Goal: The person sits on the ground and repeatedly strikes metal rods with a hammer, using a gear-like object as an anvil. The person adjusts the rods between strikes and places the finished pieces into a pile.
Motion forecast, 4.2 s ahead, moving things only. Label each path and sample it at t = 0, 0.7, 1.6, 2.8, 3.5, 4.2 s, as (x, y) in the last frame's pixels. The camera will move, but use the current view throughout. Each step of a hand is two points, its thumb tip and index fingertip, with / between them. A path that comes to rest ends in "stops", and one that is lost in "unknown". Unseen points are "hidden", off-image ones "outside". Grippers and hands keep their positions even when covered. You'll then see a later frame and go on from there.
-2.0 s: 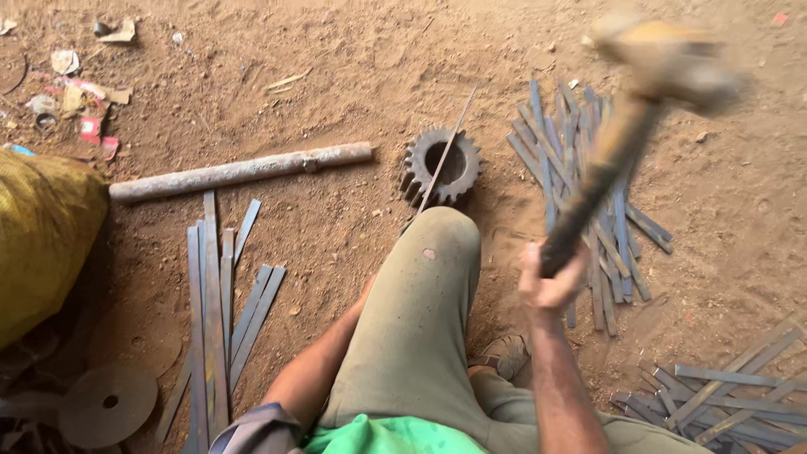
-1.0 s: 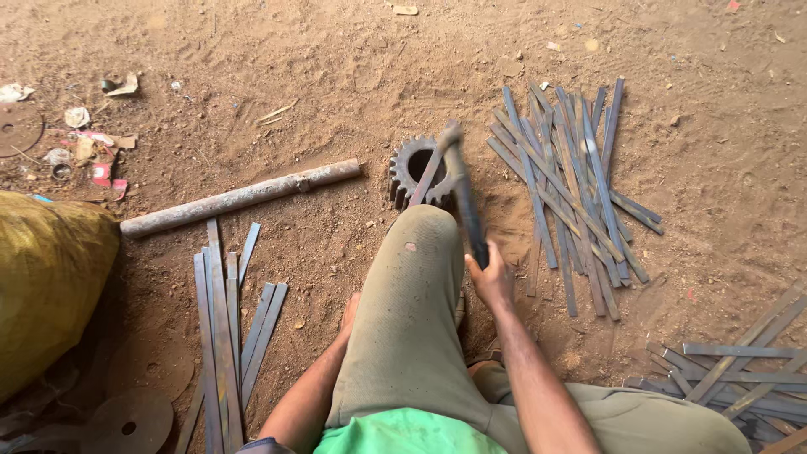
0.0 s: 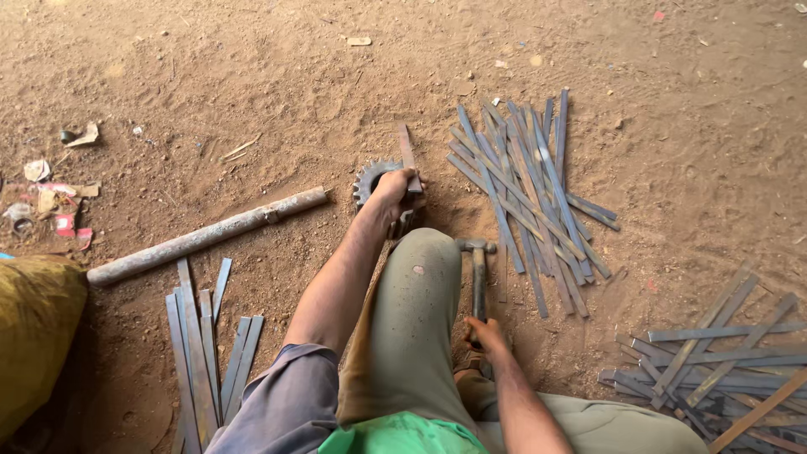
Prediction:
ball-peen hammer: (479, 284) (460, 213) (428, 103) (466, 276) (474, 282) (486, 231)
rusty flat metal strip: (410, 160) (353, 232) (356, 217) (402, 160) (411, 156) (372, 209)
left hand: (409, 170)/(423, 180) (335, 340)/(342, 344) (326, 386)/(330, 382) (400, 169)/(416, 187) (413, 172)/(423, 182) (327, 333)/(317, 334)
right hand: (464, 315)/(469, 319) (451, 285)/(459, 279) (415, 228)/(429, 207) (466, 310)/(472, 310) (459, 310)/(465, 319) (471, 287)/(477, 288)

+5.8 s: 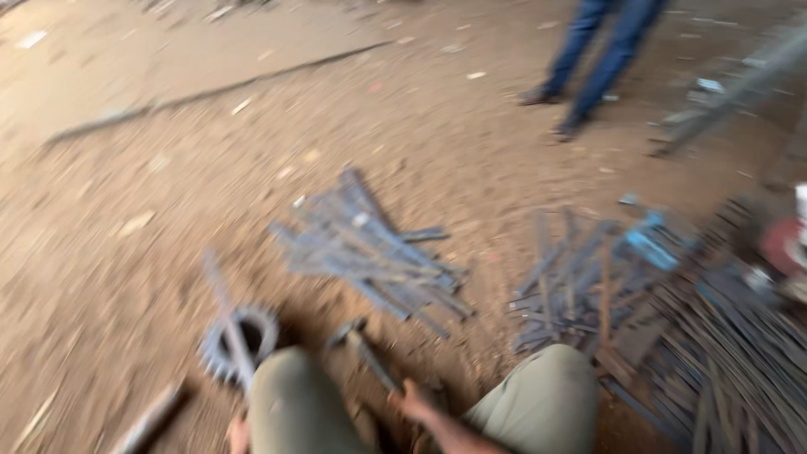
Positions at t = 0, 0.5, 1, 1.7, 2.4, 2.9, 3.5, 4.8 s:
ball-peen hammer: (373, 362) (369, 359) (363, 370) (348, 375) (276, 361) (348, 364) (343, 360) (205, 326)
rusty flat metal strip: (232, 328) (228, 312) (221, 289) (218, 315) (232, 304) (211, 315) (222, 286) (220, 397)
left hand: (271, 374)/(273, 385) (269, 356)/(268, 374) (228, 327)/(246, 333) (236, 377)/(225, 389) (248, 409)/(245, 410) (224, 366)/(242, 376) (234, 303)/(247, 308) outside
right hand: (384, 395)/(400, 384) (377, 399)/(394, 386) (373, 410)/(385, 409) (361, 417)/(363, 420) (317, 398)/(322, 377) (370, 421)/(376, 386) (359, 405)/(370, 384) (264, 387)/(275, 378)

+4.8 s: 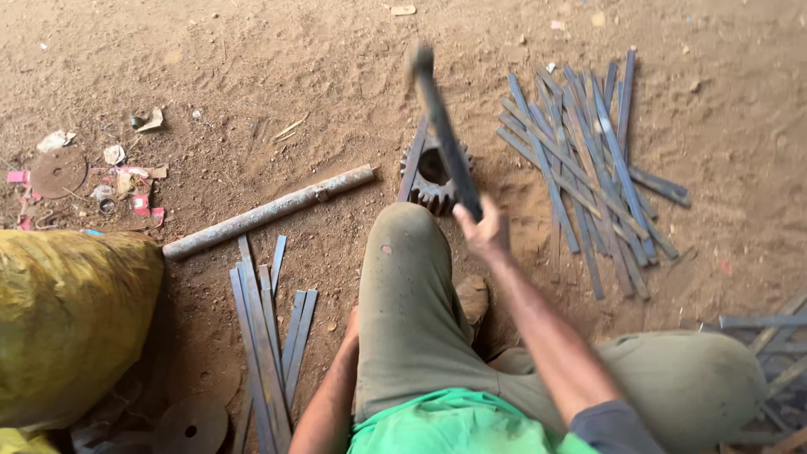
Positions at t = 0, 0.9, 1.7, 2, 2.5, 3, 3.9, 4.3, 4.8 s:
ball-peen hammer: (443, 129) (512, 229) (531, 254) (538, 263) (535, 266) (526, 253) (490, 177) (569, 143) (475, 179)
rusty flat metal strip: (403, 195) (408, 176) (457, 118) (442, 148) (456, 120) (434, 163) (424, 196) stops
left hand: (378, 299)/(384, 303) (390, 256)/(386, 260) (455, 169)/(456, 182) (442, 176)/(453, 183) (454, 131)/(471, 139) (405, 238)/(412, 255) (385, 328)/(389, 332) (376, 339)/(370, 345) (371, 335)/(366, 342)
right hand: (457, 212)/(466, 210) (499, 258)/(509, 265) (530, 281)/(519, 290) (528, 288)/(522, 298) (526, 295)/(521, 301) (511, 291)/(518, 296) (479, 248)/(491, 242) (505, 229)/(521, 218) (479, 239)/(492, 229)

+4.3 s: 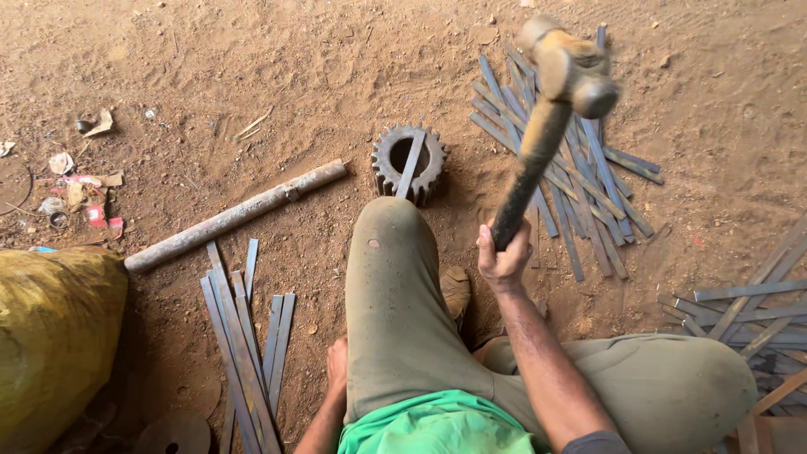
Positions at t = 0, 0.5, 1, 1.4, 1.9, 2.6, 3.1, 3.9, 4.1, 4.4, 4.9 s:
ball-peen hammer: (540, 139) (450, 175) (496, 226) (505, 236) (505, 232) (498, 238) (547, 126) (499, 235) (500, 234) (498, 230) (493, 232)
rusty flat metal strip: (402, 192) (398, 190) (405, 147) (419, 93) (419, 136) (415, 134) (418, 132) (417, 124) (417, 116) (433, 99) (416, 124)
left hand: (362, 340)/(356, 347) (357, 337)/(352, 344) (374, 220)/(380, 237) (394, 120)/(425, 134) (416, 171)/(428, 183) (412, 171)/(422, 174) (408, 207)/(391, 205) (417, 186)/(423, 192) (411, 138)/(430, 145) (433, 108)/(455, 117) (399, 192)/(397, 209)
right hand: (483, 226)/(498, 215) (458, 235)/(470, 224) (480, 261)/(485, 263) (492, 261)/(493, 265) (491, 268)/(493, 270) (483, 273)/(501, 262) (514, 209)/(527, 188) (490, 271)/(510, 260) (496, 272)/(511, 266) (495, 275)/(512, 263) (485, 279)/(500, 279)

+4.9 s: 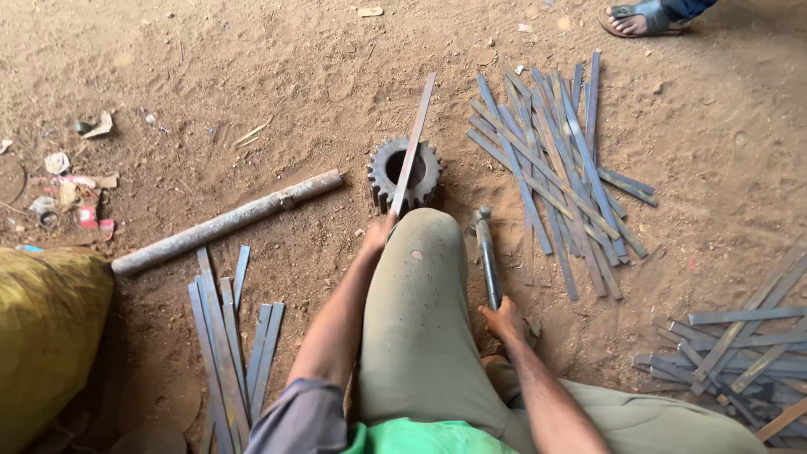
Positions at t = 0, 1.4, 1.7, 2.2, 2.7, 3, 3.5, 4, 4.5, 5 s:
ball-peen hammer: (488, 259) (489, 256) (501, 258) (497, 262) (502, 274) (488, 230) (418, 157) (463, 108) (430, 96) (441, 154)
rusty flat metal strip: (414, 146) (391, 199) (412, 158) (438, 139) (399, 155) (380, 163) (369, 180) (368, 207) (370, 202) (369, 194)
left hand: (394, 214)/(391, 231) (376, 286)/(367, 287) (399, 176)/(417, 189) (442, 160)/(459, 177) (366, 196)/(371, 210) (334, 240)/(338, 262) (342, 271)/(343, 278) (338, 314)/(343, 318) (333, 342)/(338, 343) (318, 345)/(324, 362)
right hand: (479, 307)/(494, 307) (482, 297)/(489, 302) (494, 287)/(493, 298) (482, 300)/(492, 303) (489, 304)/(489, 308) (475, 282)/(485, 280) (433, 221)/(442, 209) (444, 198)/(469, 174) (441, 193)/(460, 163) (447, 217)/(465, 189)

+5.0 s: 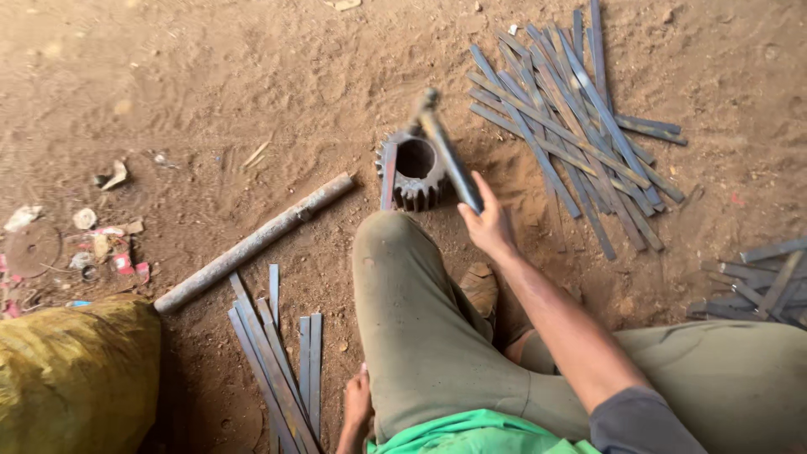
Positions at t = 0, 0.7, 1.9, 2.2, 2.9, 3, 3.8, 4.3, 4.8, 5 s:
ball-peen hammer: (449, 154) (539, 236) (540, 240) (536, 235) (498, 190) (475, 172) (542, 239) (542, 241) (537, 238) (521, 210)
rusty flat metal strip: (386, 207) (412, 131) (436, 126) (430, 124) (416, 129) (415, 126) (416, 163) (431, 143) (418, 176) (414, 214)
left hand: (364, 366)/(373, 382) (409, 147)/(425, 170) (433, 140)/(455, 139) (433, 144)/(449, 145) (407, 219)/(416, 238) (408, 219)/(414, 237) (417, 238)/(433, 256) (436, 157)/(458, 174) (408, 262)/(416, 269) (404, 313)/(414, 322)
right hand: (468, 216)/(481, 184) (531, 283)/(555, 261) (533, 286)/(557, 260) (534, 286)/(556, 256) (509, 256)/(521, 240) (500, 242)/(509, 219) (534, 278)/(541, 281) (533, 281)/(538, 279) (527, 272)/(532, 280) (519, 263)/(525, 265)

